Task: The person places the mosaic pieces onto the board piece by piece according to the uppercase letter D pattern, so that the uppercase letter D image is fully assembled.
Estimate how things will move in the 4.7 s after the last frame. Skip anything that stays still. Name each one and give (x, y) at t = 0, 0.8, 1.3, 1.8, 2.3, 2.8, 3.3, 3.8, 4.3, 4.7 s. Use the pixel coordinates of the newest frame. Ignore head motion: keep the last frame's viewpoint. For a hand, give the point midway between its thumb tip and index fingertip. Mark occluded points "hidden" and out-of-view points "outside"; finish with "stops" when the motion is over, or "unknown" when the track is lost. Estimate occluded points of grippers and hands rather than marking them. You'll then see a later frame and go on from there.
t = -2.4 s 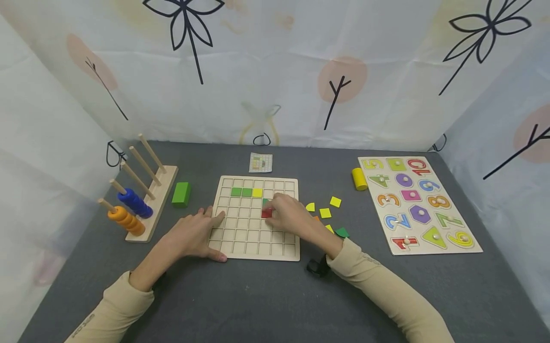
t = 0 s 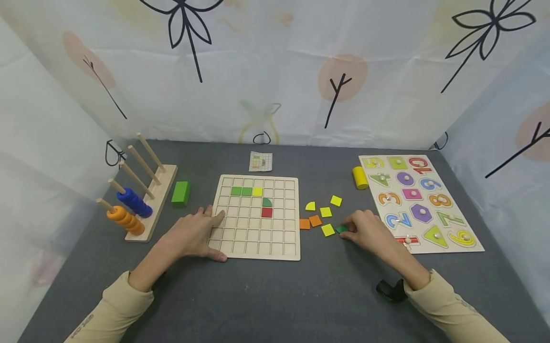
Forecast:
dark green quarter-circle tile: (342, 229) (338, 224) (337, 222) (321, 219) (291, 220) (268, 224) stops
right hand: (339, 232) (332, 229) (331, 226) (314, 222) (285, 225) (262, 228) (261, 226) (261, 226) (265, 223) (285, 218)

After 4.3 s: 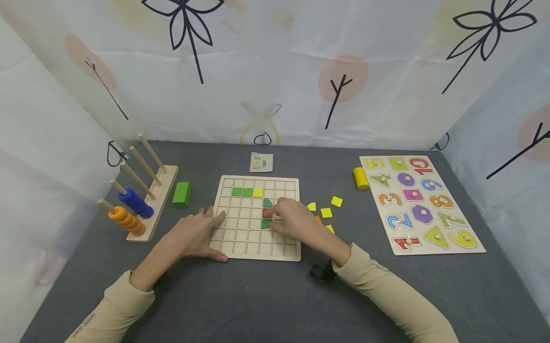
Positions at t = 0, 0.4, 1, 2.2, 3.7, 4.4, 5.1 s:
yellow quarter-circle tile: (312, 207) (312, 207) (312, 207) (309, 207) (308, 207) (282, 217) (253, 236)
right hand: (266, 223) (286, 218) (314, 219) (303, 209) (303, 209) (277, 222) (250, 239)

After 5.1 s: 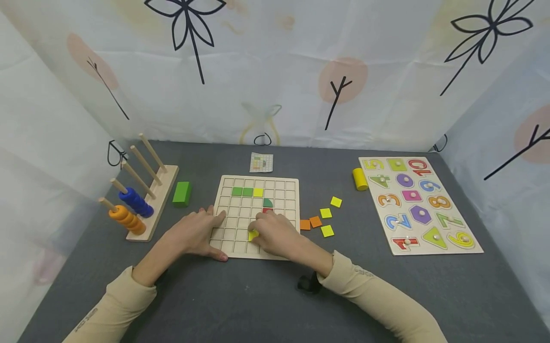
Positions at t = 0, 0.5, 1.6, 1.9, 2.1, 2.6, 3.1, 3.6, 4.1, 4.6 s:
orange square tile: (305, 225) (305, 225) (305, 225) (305, 225) (305, 225) (305, 223) (305, 222) (293, 223) (254, 230) (242, 233)
right hand: (250, 239) (250, 238) (270, 229) (287, 224) (294, 223) (299, 227) (302, 228) (288, 228) (251, 236) (239, 239)

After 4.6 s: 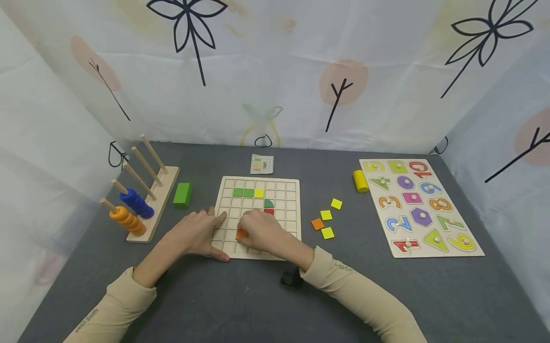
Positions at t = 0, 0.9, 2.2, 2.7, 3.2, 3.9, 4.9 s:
orange square tile: (318, 224) (318, 224) (318, 223) (309, 221) (308, 223) (281, 222) (230, 233)
right hand: (240, 240) (240, 234) (310, 225) (302, 226) (306, 225) (275, 226) (228, 236)

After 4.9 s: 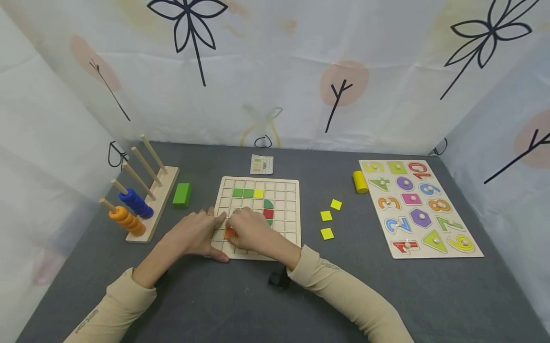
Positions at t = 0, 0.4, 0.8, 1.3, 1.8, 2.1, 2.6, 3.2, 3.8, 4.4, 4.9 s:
yellow square tile: (327, 233) (327, 233) (327, 233) (327, 233) (327, 233) (327, 233) (327, 233) (328, 233) (326, 234) (316, 230) (287, 218)
right hand: (227, 236) (229, 237) (228, 239) (227, 236) (239, 227) (261, 224) (294, 224) (318, 235) (321, 237) (312, 233) (282, 221)

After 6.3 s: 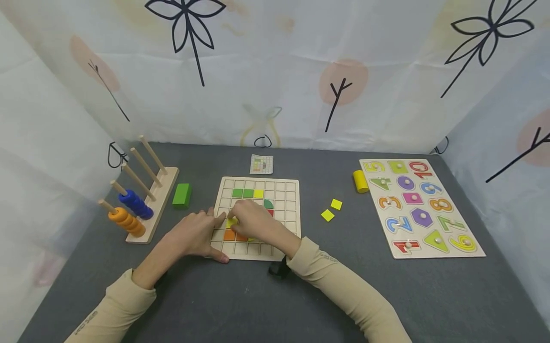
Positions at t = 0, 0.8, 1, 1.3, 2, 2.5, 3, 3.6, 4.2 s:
yellow square tile: (327, 215) (327, 215) (327, 215) (327, 215) (327, 215) (329, 217) (326, 217) (310, 215) (275, 213)
right hand: (228, 225) (237, 218) (247, 215) (269, 214) (316, 217) (325, 220) (321, 220) (305, 218) (269, 217)

